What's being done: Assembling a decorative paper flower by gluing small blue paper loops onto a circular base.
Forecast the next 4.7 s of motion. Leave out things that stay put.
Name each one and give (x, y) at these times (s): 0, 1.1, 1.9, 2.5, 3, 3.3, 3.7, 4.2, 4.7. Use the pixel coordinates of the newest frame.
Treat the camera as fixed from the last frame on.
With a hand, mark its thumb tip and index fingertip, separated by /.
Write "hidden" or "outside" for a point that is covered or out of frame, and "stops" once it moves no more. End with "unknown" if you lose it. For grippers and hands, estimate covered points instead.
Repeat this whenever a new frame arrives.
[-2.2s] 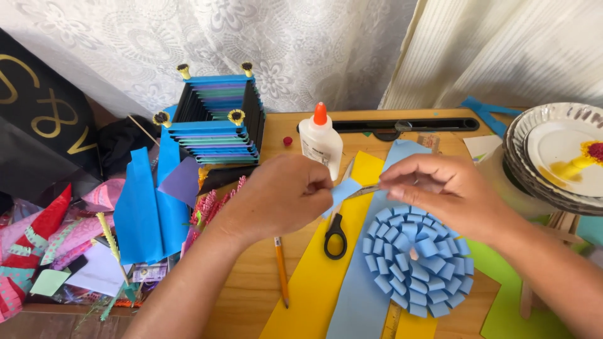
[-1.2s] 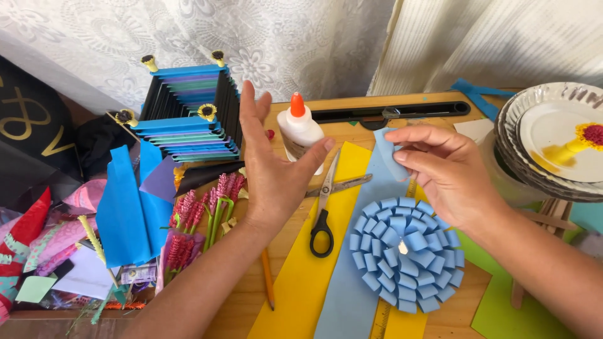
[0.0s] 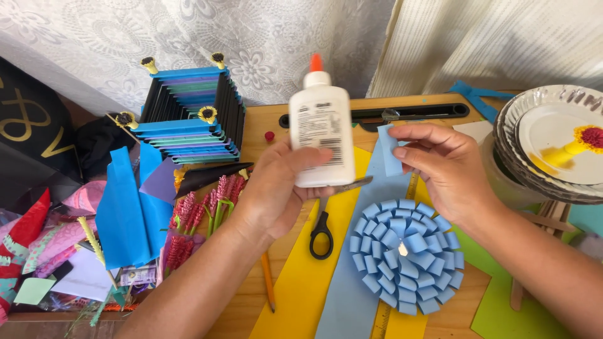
white glue bottle with orange tip: (321, 130) (281, 116) (282, 116) (277, 112) (276, 112) (274, 112) (285, 116) (274, 112) (286, 116)
small light blue paper strip (petal loop): (390, 151) (373, 172) (369, 175) (373, 171) (376, 165) (375, 166) (371, 171) stops
left hand: (331, 155)/(332, 138) (286, 120)/(274, 94) (294, 123)/(266, 103) (290, 121)/(260, 105) (290, 123)/(258, 102) (288, 122)/(255, 100) (299, 126)/(268, 106) (290, 123)/(256, 103) (304, 129)/(270, 108)
right hand: (396, 154)/(395, 132) (378, 182)/(375, 160) (374, 186)/(369, 165) (379, 180)/(373, 160) (381, 175)/(377, 155) (380, 176)/(375, 162) stops

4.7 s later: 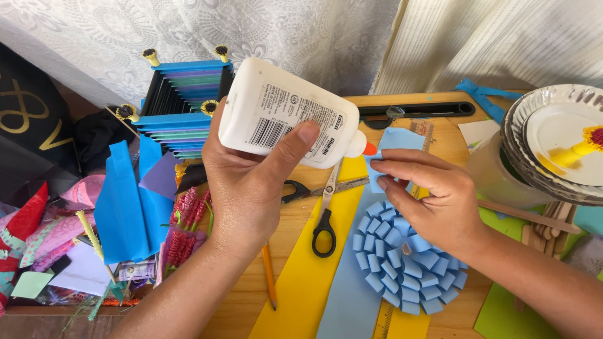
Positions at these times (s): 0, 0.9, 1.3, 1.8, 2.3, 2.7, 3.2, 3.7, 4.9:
white glue bottle with orange tip: (292, 116) (281, 112) (373, 183) (394, 201) (396, 204) (392, 197) (341, 171) (320, 152) (299, 127)
small light blue paper strip (petal loop): (375, 171) (378, 167) (389, 132) (393, 140) (389, 145) (389, 146) (398, 135) (405, 144) (399, 154)
left hand: (310, 129)/(276, 107) (302, 124)/(262, 100) (396, 210)/(379, 161) (414, 223)/(402, 188) (415, 226)/(407, 188) (411, 221)/(399, 182) (356, 176)/(348, 143) (348, 166)/(332, 120) (286, 145)/(308, 149)
right hand: (382, 179)/(375, 166) (383, 175)/(379, 161) (407, 205)/(387, 137) (434, 234)/(396, 145) (425, 241)/(392, 150) (426, 242)/(390, 151) (412, 188)/(397, 132) (418, 163)/(406, 137) (413, 162)/(397, 142)

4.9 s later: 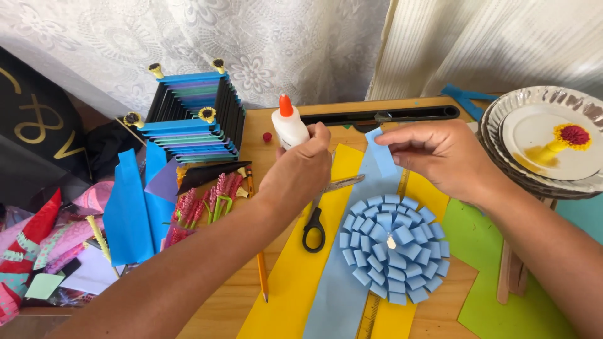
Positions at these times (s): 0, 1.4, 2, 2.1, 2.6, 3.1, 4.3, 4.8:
small light blue paper strip (petal loop): (382, 152) (372, 163) (371, 168) (371, 169) (370, 174) (368, 176) (368, 180) (367, 183)
left hand: (277, 145)/(300, 150) (365, 175)/(359, 183) (361, 176)/(353, 187) (360, 176)/(352, 187) (361, 180)/(354, 185) (356, 177)/(352, 180) (354, 182)/(354, 186) (353, 183)/(354, 187)
right hand: (395, 159)/(379, 140) (382, 185)/(385, 165) (378, 187)/(381, 163) (379, 186)/(380, 165) (380, 176)/(380, 166) (377, 180)/(380, 168) (372, 188)/(371, 176) (372, 184)/(372, 184)

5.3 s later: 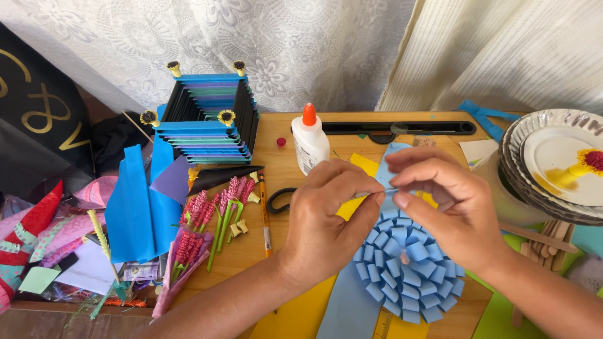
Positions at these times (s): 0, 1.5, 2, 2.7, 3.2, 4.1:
small light blue paper strip (petal loop): (389, 198) (407, 218) (416, 248) (416, 247) (416, 247) (409, 240)
left hand: (376, 194)/(380, 193) (405, 219)/(401, 210) (405, 243)/(414, 236) (402, 240)/(406, 237) (402, 238)/(405, 237) (392, 230)/(403, 232)
right hand: (397, 197)/(395, 186) (420, 227)/(418, 225) (431, 259)/(418, 237) (429, 257)/(419, 242) (434, 266)/(426, 254) (421, 317)/(410, 262)

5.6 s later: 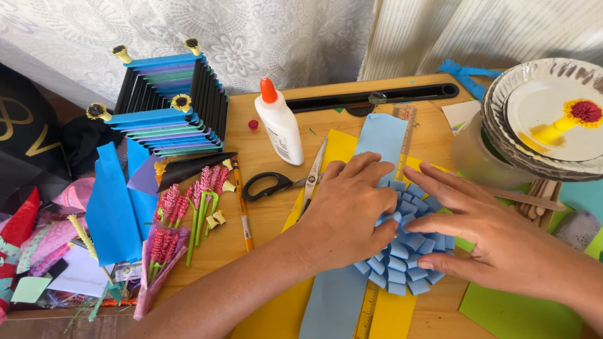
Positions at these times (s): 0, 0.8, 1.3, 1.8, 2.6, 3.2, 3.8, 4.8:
left hand: (393, 226)/(382, 217) (393, 213)/(387, 207) (394, 211)/(388, 209) (392, 215)/(390, 208) (392, 215)/(387, 211) (373, 199)/(389, 205) (389, 236)/(384, 237) (383, 237)/(386, 241)
right hand: (423, 264)/(405, 235) (425, 265)/(409, 233) (416, 280)/(401, 231) (429, 225)/(410, 217) (422, 254)/(400, 240) (420, 254)/(396, 237) (418, 255)/(395, 237) (426, 252)/(408, 235)

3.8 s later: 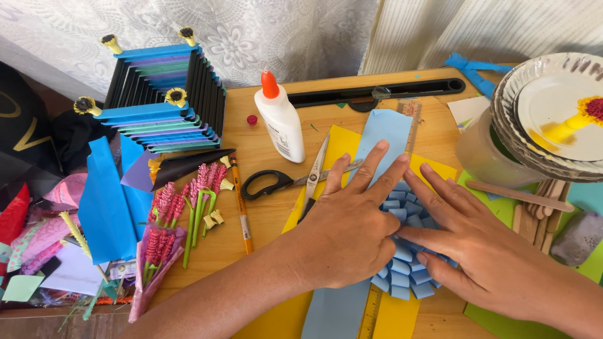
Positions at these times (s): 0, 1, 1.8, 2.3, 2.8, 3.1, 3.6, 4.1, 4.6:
white glue bottle with orange tip: (280, 121) (280, 121) (280, 121) (280, 121) (280, 121) (280, 121) (280, 121) (282, 119) (298, 115)
small light blue paper strip (petal loop): (399, 226) (398, 222) (399, 222) (399, 222) (401, 220) (398, 220) (397, 222) (436, 198) (450, 180)
left hand: (391, 238)/(386, 237) (385, 239)/(388, 241) (389, 240)/(386, 243) (382, 225)/(388, 235) (389, 240)/(391, 247) (378, 168)/(393, 152) (308, 138)/(232, 65) (310, 140)/(252, 76) (310, 152)/(301, 114)
right hand: (421, 256)/(397, 237) (429, 253)/(411, 236) (424, 263)/(409, 246) (439, 246)/(408, 234) (442, 224)/(425, 220) (414, 228)/(402, 209) (401, 230)/(400, 216) (440, 208)/(445, 199) (459, 188)/(462, 172)

